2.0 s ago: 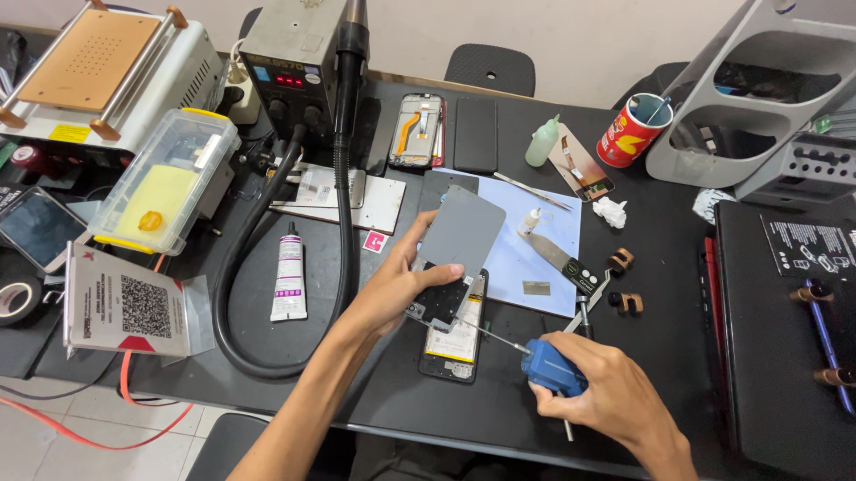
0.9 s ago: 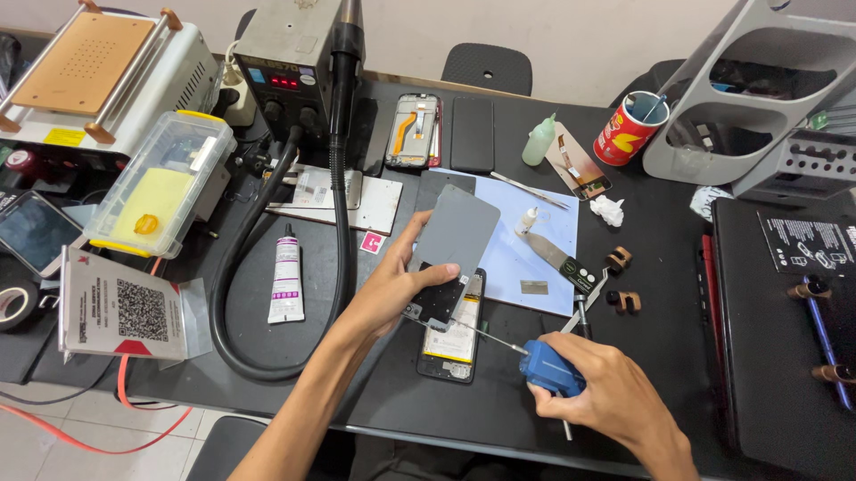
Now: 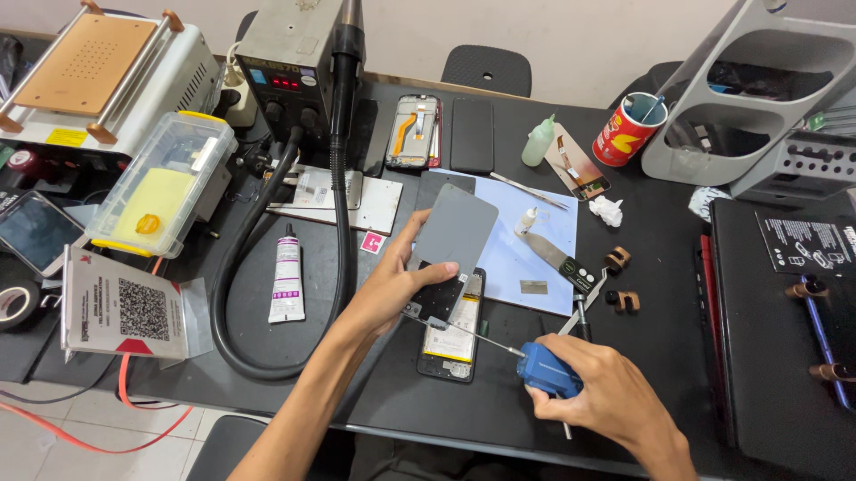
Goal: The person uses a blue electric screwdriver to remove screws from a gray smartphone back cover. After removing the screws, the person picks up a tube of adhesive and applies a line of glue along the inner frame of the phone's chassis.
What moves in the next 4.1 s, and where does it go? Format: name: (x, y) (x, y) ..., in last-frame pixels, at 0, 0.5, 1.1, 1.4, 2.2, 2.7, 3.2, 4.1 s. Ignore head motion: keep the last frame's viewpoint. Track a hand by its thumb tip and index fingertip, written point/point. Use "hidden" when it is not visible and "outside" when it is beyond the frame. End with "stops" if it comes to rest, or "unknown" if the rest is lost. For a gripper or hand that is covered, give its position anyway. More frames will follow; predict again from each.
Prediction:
gray smartphone back cover: (449, 255) (451, 255) (449, 254) (450, 253) (436, 242) (432, 220) stops
blue electric screwdriver: (551, 371) (551, 372) (552, 370) (550, 371) (545, 380) (568, 340) stops
left hand: (457, 272)/(449, 215) (457, 271)/(447, 213) (456, 270)/(448, 216) (456, 269)/(449, 216) (445, 250)/(430, 205) (461, 257)/(405, 192) stops
right hand: (533, 395)/(535, 348) (535, 395)/(535, 349) (534, 393)/(536, 342) (532, 394)/(533, 344) (529, 400)/(528, 352) (546, 353)/(560, 306) (544, 353)/(556, 307) (539, 360)/(552, 316)

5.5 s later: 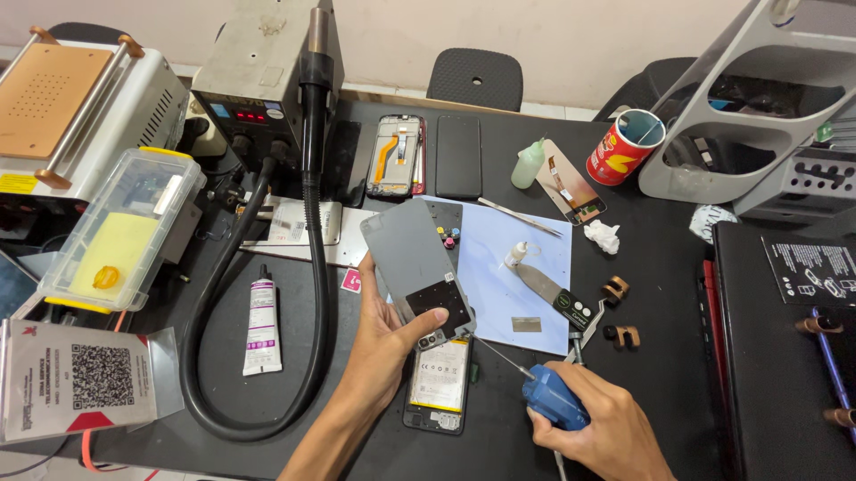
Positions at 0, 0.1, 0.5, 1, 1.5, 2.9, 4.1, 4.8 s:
right hand: (534, 418)/(543, 367) (534, 419)/(542, 368) (528, 417)/(540, 367) (528, 416)/(540, 366) (534, 416)/(542, 366) (535, 405)/(554, 356) stops

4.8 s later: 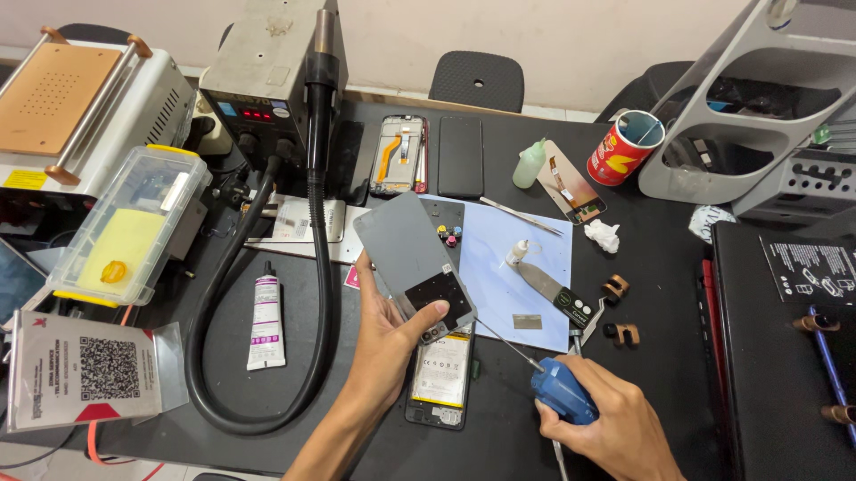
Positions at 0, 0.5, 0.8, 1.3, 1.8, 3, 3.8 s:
blue electric screwdriver: (566, 393) (565, 392) (562, 393) (558, 393) (553, 394) (548, 399) (545, 401)
right hand: (538, 408)/(555, 356) (535, 405)/(553, 354) (534, 407)/(550, 357) (535, 406)/(549, 355) (525, 406)/(541, 360) (528, 416)/(536, 362) (519, 417)/(530, 367)

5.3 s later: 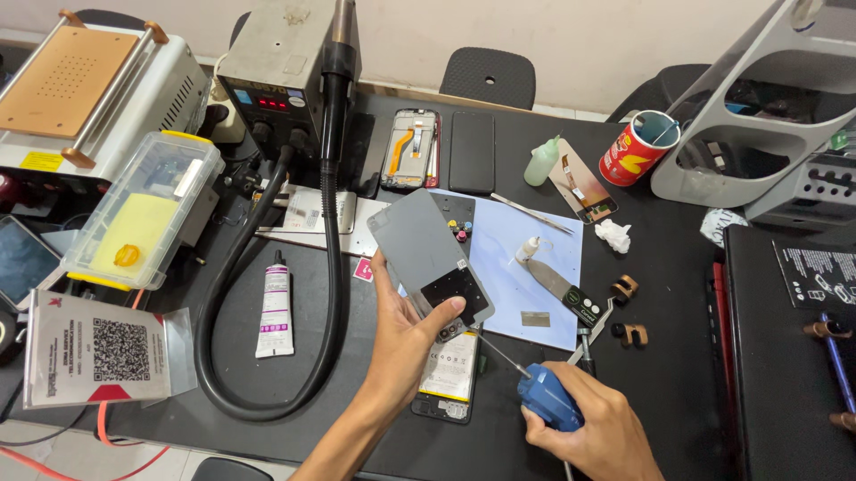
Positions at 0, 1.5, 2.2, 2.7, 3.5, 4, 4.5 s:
gray smartphone back cover: (429, 263) (421, 262) (555, 389) (581, 409) (625, 424) (632, 410) (622, 418)
blue electric screwdriver: (551, 398) (555, 398) (603, 427) (618, 441) (658, 450) (660, 432) (649, 442)
left hand: (461, 304)/(403, 237) (454, 300)/(396, 239) (522, 370)/(528, 328) (524, 381)/(517, 377) (520, 386)/(518, 384) (488, 355)/(490, 345) (521, 390)/(520, 373)
right hand: (528, 415)/(539, 364) (527, 414)/(545, 363) (591, 418)/(552, 390) (591, 461)/(581, 418) outside/(620, 425) (633, 459)/(627, 405) (616, 471)/(613, 425)

